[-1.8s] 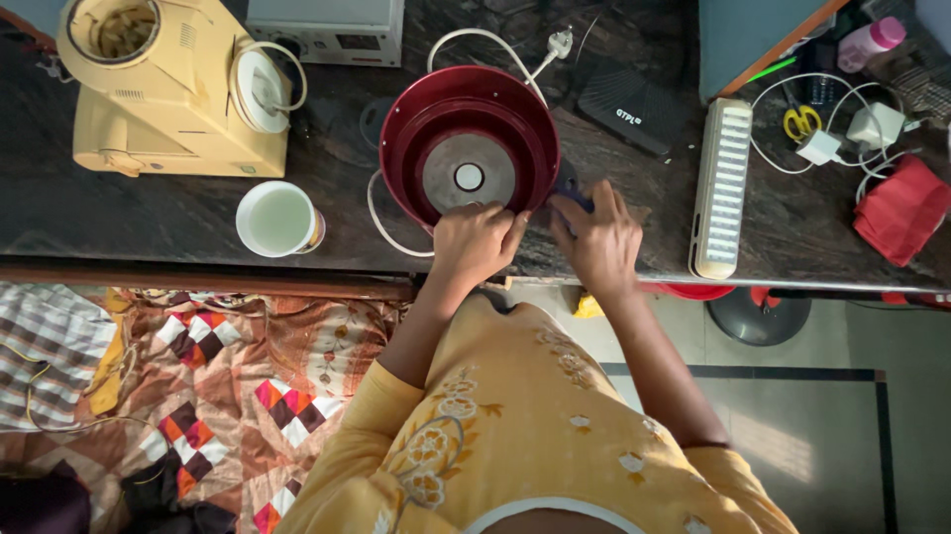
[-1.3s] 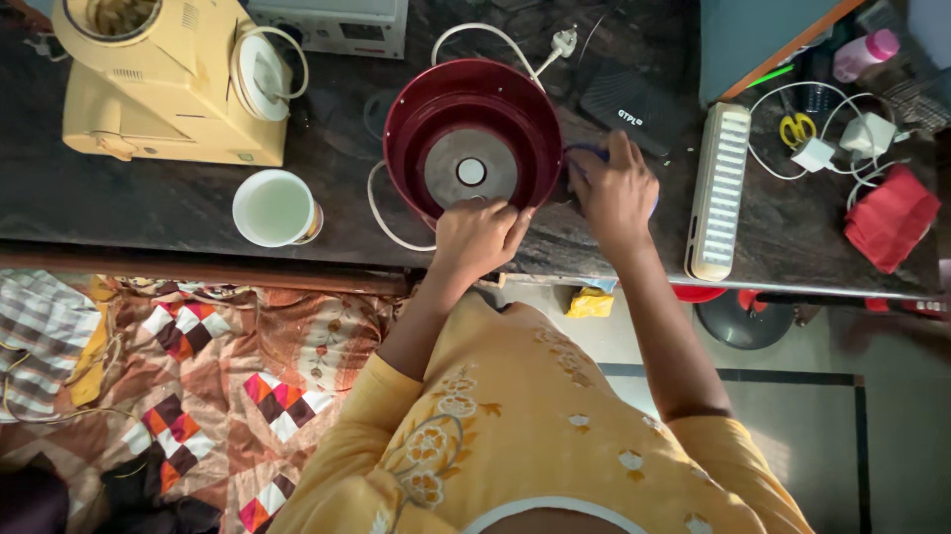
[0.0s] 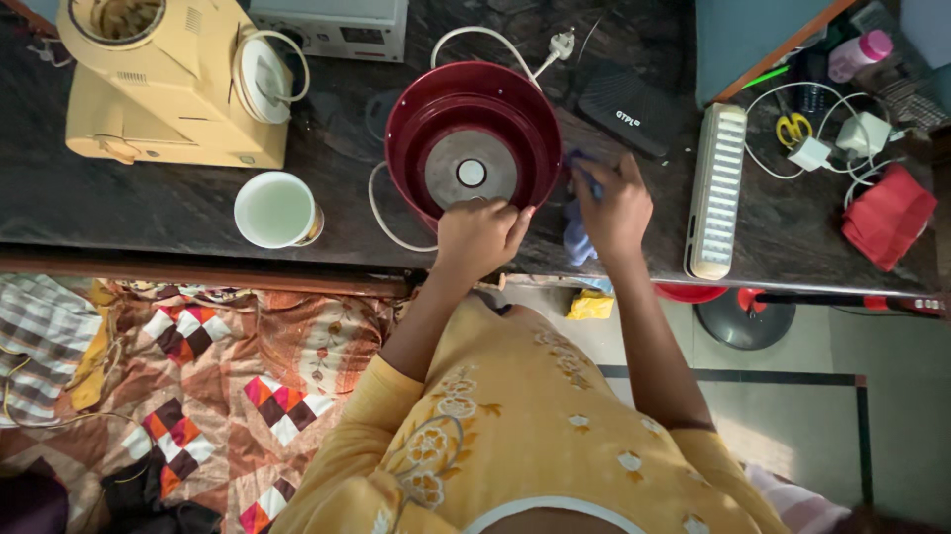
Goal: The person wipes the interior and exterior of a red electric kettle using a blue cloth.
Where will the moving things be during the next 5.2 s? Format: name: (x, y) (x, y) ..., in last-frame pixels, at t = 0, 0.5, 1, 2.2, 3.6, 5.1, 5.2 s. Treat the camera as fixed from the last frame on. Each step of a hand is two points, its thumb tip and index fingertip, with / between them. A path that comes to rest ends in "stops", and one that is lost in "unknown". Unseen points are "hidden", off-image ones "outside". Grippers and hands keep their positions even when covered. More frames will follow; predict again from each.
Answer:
blue cloth: (580, 223) (570, 247) (572, 223) (537, 250) (626, 241) (639, 236) (632, 245)
right hand: (576, 173)/(583, 160) (564, 210)/(569, 197) (603, 163)/(585, 162) (576, 186)/(543, 182) (565, 187)/(570, 161) (576, 198)/(568, 173) (568, 210)/(563, 190)

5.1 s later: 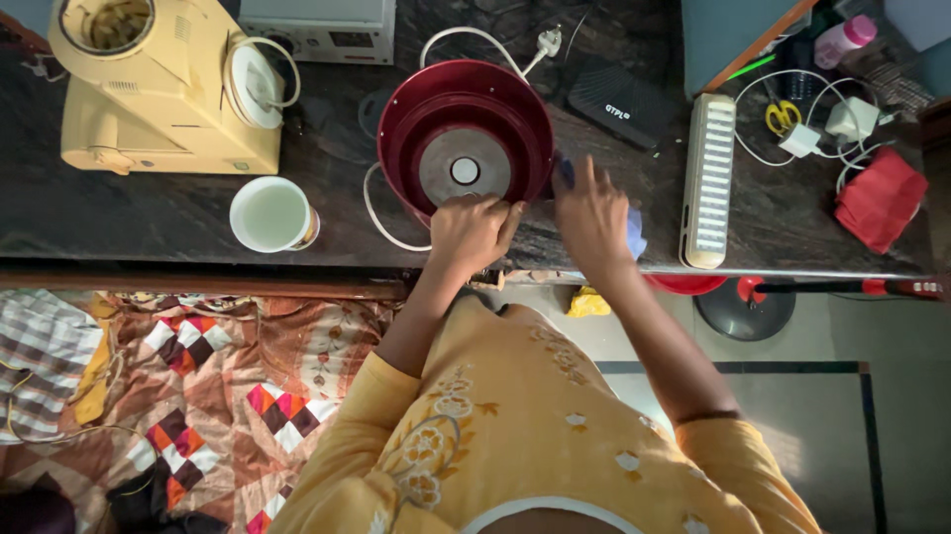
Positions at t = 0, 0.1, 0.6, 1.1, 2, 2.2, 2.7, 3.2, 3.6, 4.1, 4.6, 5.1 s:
blue cloth: (632, 230) (625, 240) (558, 279) (570, 245) (566, 250) (568, 240) (529, 256) (565, 206) (580, 254) (570, 237) (584, 261) (546, 257)
right hand: (567, 195)/(559, 170) (560, 207)/(554, 188) (549, 212)/(551, 196) (562, 157)/(568, 152) (559, 170)/(562, 160) (562, 155)/(560, 146) (515, 252)/(517, 240) (553, 215)/(547, 198) (568, 186)/(564, 178) (592, 194)/(600, 176) (579, 184)/(575, 176) (578, 197)/(569, 196)

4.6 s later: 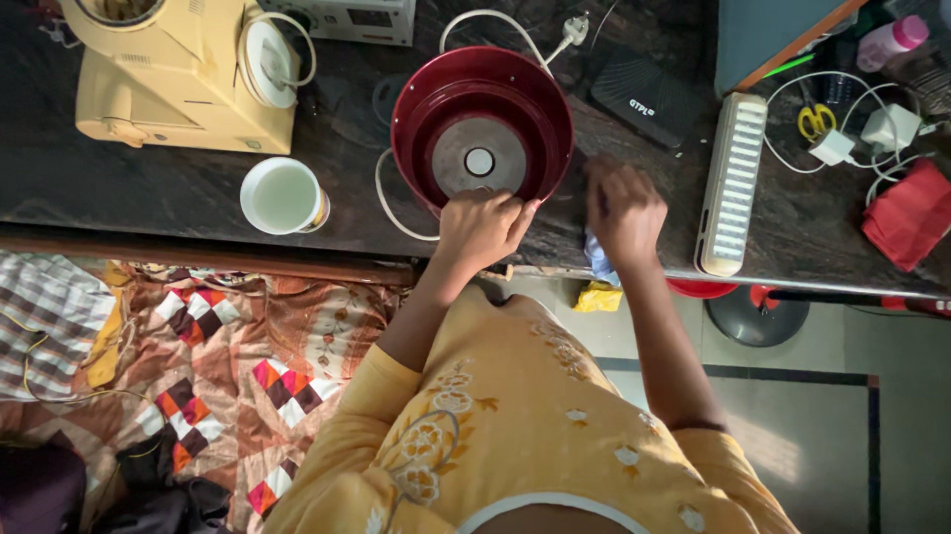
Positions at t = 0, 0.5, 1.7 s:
blue cloth: (597, 258) (557, 250) (554, 245)
right hand: (598, 177)/(595, 169) (595, 190)/(585, 189) (585, 194)/(565, 194)

